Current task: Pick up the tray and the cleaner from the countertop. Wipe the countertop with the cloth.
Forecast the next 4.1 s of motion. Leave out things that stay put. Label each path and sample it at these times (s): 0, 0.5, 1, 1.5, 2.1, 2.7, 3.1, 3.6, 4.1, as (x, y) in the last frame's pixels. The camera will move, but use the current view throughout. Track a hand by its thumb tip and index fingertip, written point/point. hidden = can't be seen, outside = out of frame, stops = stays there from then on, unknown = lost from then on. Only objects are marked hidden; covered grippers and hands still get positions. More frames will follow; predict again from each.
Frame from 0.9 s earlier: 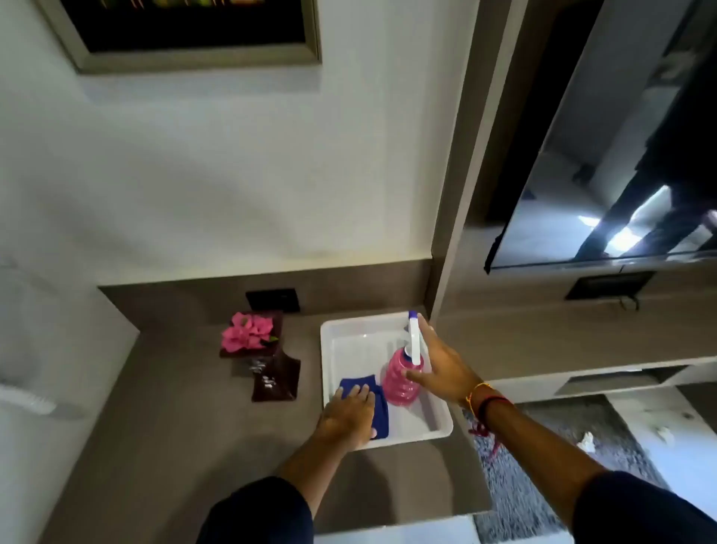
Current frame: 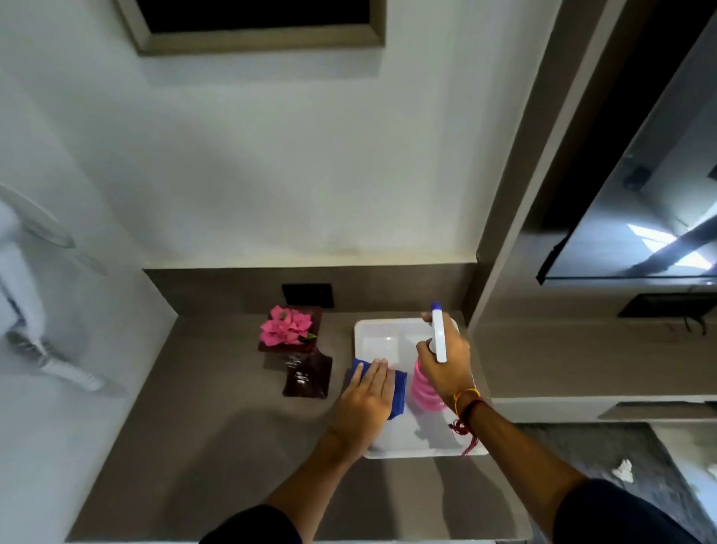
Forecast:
pink spray bottle: (429, 379) (328, 497) (345, 476) (433, 376) (439, 370) stops
blue cloth: (381, 388) (252, 444) (261, 446) (327, 401) (320, 405) (288, 448) (241, 425) (285, 362) (296, 387)
left hand: (378, 422)/(386, 385) (254, 451)/(258, 405) (261, 455)/(267, 409) (321, 407)/(329, 369) (318, 408)/(325, 372) (281, 446)/(288, 437) (242, 424)/(237, 420) (313, 368)/(269, 361) (316, 411)/(298, 376)
right hand: (421, 339)/(427, 318) (296, 432)/(295, 424) (320, 413)/(318, 406) (429, 337)/(426, 321) (434, 360)/(452, 312) (302, 353)/(322, 302) (291, 346)/(308, 297) (294, 349)/(309, 297) (297, 348)/(308, 298)

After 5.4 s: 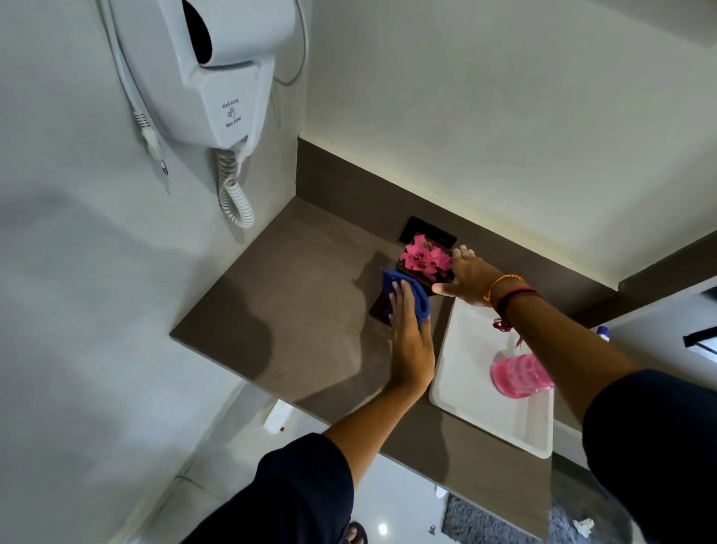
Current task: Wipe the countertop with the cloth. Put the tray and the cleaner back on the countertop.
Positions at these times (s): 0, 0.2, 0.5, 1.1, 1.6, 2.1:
blue cloth: (407, 295) (394, 296) (386, 306) (380, 328) (420, 346) (482, 382)
left hand: (427, 318)/(405, 287) (399, 332)/(404, 290) (383, 339)/(399, 304) (379, 358)/(394, 332) (413, 356)/(419, 335) (463, 372)/(472, 367)
right hand: (433, 287)/(457, 253) (434, 285)/(459, 247) (435, 286)/(458, 249) (433, 284)/(462, 250) (454, 343)/(433, 373) (497, 370)/(485, 370)

